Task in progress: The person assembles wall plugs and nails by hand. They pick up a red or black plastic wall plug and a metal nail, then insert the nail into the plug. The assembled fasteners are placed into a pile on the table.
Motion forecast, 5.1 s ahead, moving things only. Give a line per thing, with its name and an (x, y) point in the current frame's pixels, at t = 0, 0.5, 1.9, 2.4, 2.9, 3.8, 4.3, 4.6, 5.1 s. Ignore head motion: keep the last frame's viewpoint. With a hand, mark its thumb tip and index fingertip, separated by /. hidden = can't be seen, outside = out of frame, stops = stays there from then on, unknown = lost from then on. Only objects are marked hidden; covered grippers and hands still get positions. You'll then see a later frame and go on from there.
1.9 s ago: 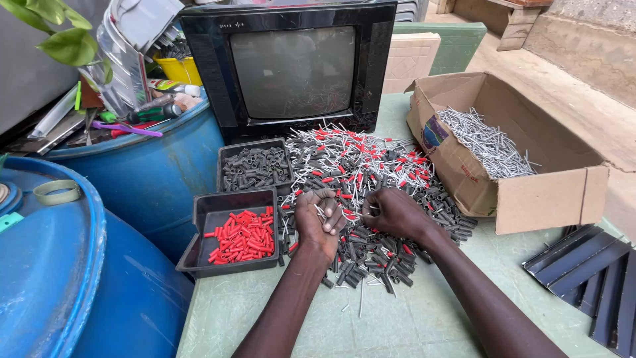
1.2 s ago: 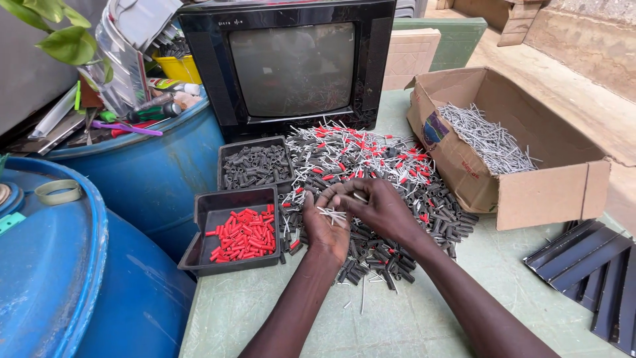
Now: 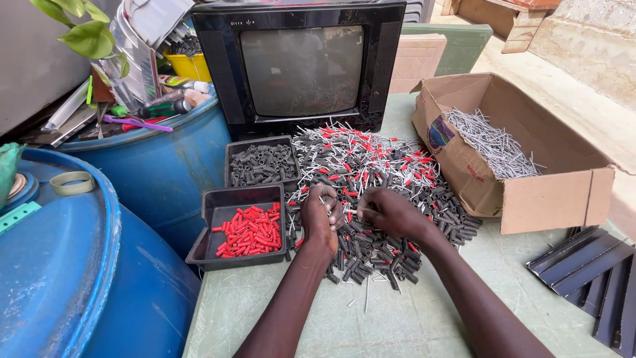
bunch of metal nails: hidden hidden hidden (399, 176) hidden hidden (425, 190) (398, 196) (413, 187)
left hand: (324, 186)/(334, 194) (353, 212)/(343, 213) (326, 179)/(317, 188) (326, 180)/(326, 189) (332, 192)/(335, 195) (324, 178)/(326, 182) (348, 218)/(342, 218) (345, 208)/(343, 212) (341, 186)/(336, 186)
right hand: (363, 217)/(369, 219) (364, 187)/(368, 195) (360, 189)/(370, 193) (394, 157)/(390, 166) (380, 198)/(378, 201) (399, 206)/(396, 208) (417, 173)/(411, 168) (389, 178)/(390, 183) (411, 170)/(393, 161)

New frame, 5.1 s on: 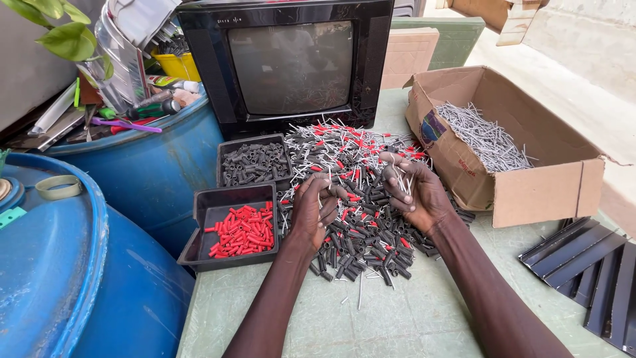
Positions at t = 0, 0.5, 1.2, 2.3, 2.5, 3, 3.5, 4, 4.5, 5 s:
bunch of metal nails: (321, 202) (320, 196) (323, 196) (339, 197) (336, 197) (337, 196) (335, 197) (338, 191) (352, 192) (341, 188)
bunch of metal nails: (402, 182) (394, 156) hidden (418, 173) (413, 174) (400, 175) (386, 176) hidden hidden hidden
left hand: (331, 183)/(326, 183) (327, 182)/(326, 173) (324, 177)/(336, 188) (350, 197)/(355, 204) (346, 196)/(351, 202) (345, 195)/(351, 199) (345, 194)/(352, 194) (337, 187)/(344, 183) (365, 192)/(369, 191) (352, 188)/(360, 188)
right hand: (400, 165)/(382, 157) (383, 155)/(375, 161) (362, 166)/(363, 164) (415, 145)/(409, 161) (396, 147)/(391, 162) (374, 164)/(377, 160) (367, 181)/(368, 187) (340, 197)/(331, 191) (360, 167)/(357, 178) (366, 164)/(358, 172)

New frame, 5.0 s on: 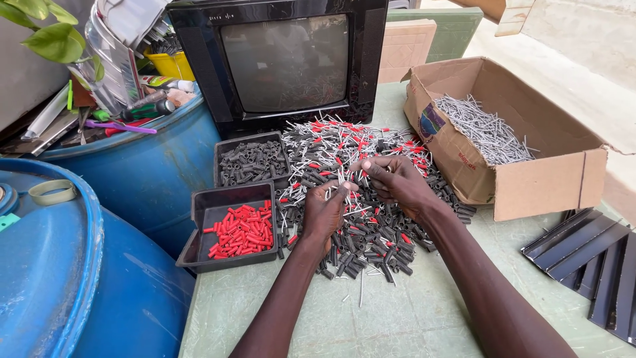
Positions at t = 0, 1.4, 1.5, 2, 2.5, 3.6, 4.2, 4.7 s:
bunch of metal nails: (338, 187) (329, 185) (329, 185) (327, 186) hidden (479, 89) hidden hidden
left hand: (349, 186)/(357, 186) (343, 182)/(348, 187) (344, 182)/(349, 188) (340, 183)/(342, 185) (347, 194)/(338, 185) (471, 74)/(482, 79) (501, 82)/(496, 95) (348, 202)/(350, 204)
right hand: (362, 162)/(354, 170) (370, 158)/(352, 168) (369, 164)/(351, 167) (371, 167)/(351, 156) (249, 180)/(230, 190) (562, 34)/(529, 62) (509, 103)/(500, 102) (394, 209)/(402, 209)

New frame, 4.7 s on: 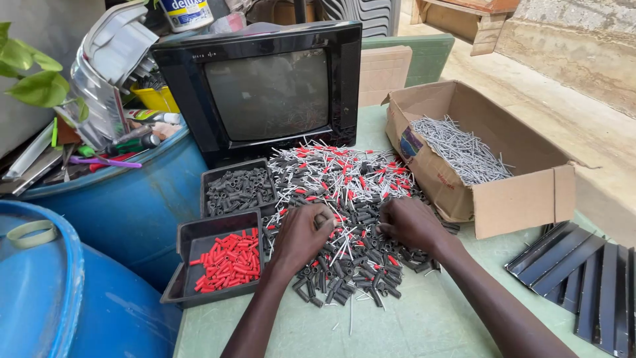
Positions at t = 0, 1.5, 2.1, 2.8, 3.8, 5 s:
small bunch of metal nails: hidden (306, 221) (317, 227) (283, 214) (321, 286) (344, 308)
small bunch of metal nails: hidden hidden hidden (355, 202) (390, 269) hidden
left hand: (333, 225)/(336, 228) (305, 208)/(312, 212) (318, 237)/(325, 232) (279, 197)/(288, 208) (338, 275)/(332, 305) (354, 318)/(343, 309)
right hand: (380, 230)/(388, 229) (345, 235)/(349, 234) (354, 197)/(350, 210) (345, 184)/(343, 192) (372, 274)/(375, 286) (378, 281)/(391, 279)

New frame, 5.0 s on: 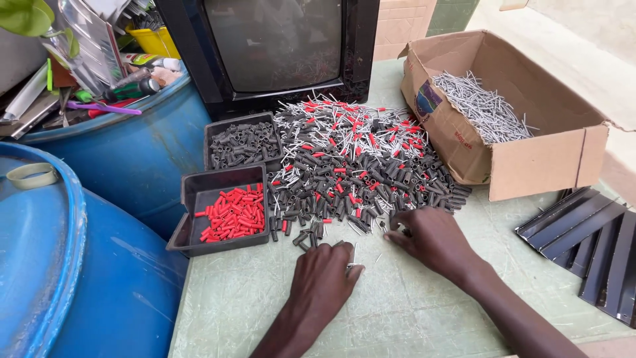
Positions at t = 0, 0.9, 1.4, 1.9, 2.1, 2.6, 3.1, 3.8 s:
small bunch of metal nails: (351, 261) (328, 199) (316, 196) (311, 202) (316, 209) (301, 217) (309, 240) (269, 275)
small bunch of metal nails: hidden hidden (421, 254) (404, 269) (408, 253) hidden hidden hidden
left hand: (360, 270)/(349, 261) (334, 188)/(338, 190) (313, 169)/(324, 180) (299, 171)/(310, 196) (295, 171)/(307, 198) (324, 209)/(329, 220) (321, 250)/(326, 233) (285, 281)/(281, 277)
right hand: (386, 237)/(399, 235) (378, 235)/(383, 229) (408, 257)/(399, 267) (403, 273)/(402, 273) (402, 229)/(405, 249) (346, 236)/(340, 227) (352, 228)/(347, 237) (343, 254)/(343, 249)

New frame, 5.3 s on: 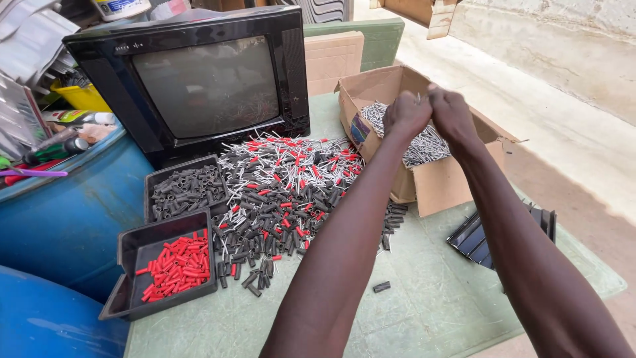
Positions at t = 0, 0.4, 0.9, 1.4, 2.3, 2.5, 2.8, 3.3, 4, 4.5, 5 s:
handful of black wall plugs: hidden hidden (387, 268) (401, 245) (391, 243) (395, 252) (335, 237) (165, 189) hidden hidden hidden
few black wall plugs: hidden hidden (357, 284) (342, 265) (349, 263) (338, 255) (304, 237) hidden hidden hidden hidden
left hand: (431, 103)/(425, 111) (387, 167)/(394, 161) (361, 290)/(363, 276) (346, 268)/(341, 269) (344, 270)/(347, 268) (346, 258)/(350, 255) (321, 233)/(322, 209) (280, 238)/(284, 238) (284, 233)/(285, 223) (297, 236)/(296, 221) (299, 237)/(301, 212)
right hand: (426, 89)/(422, 109) (399, 273)/(387, 255) (381, 275)/(379, 273) (386, 248)/(384, 248) (381, 229)/(390, 242) (383, 222)/(375, 243) (332, 208)/(322, 224) (162, 186)/(173, 186) (167, 193)/(158, 191) (174, 198)/(170, 196) (290, 195)/(287, 185)

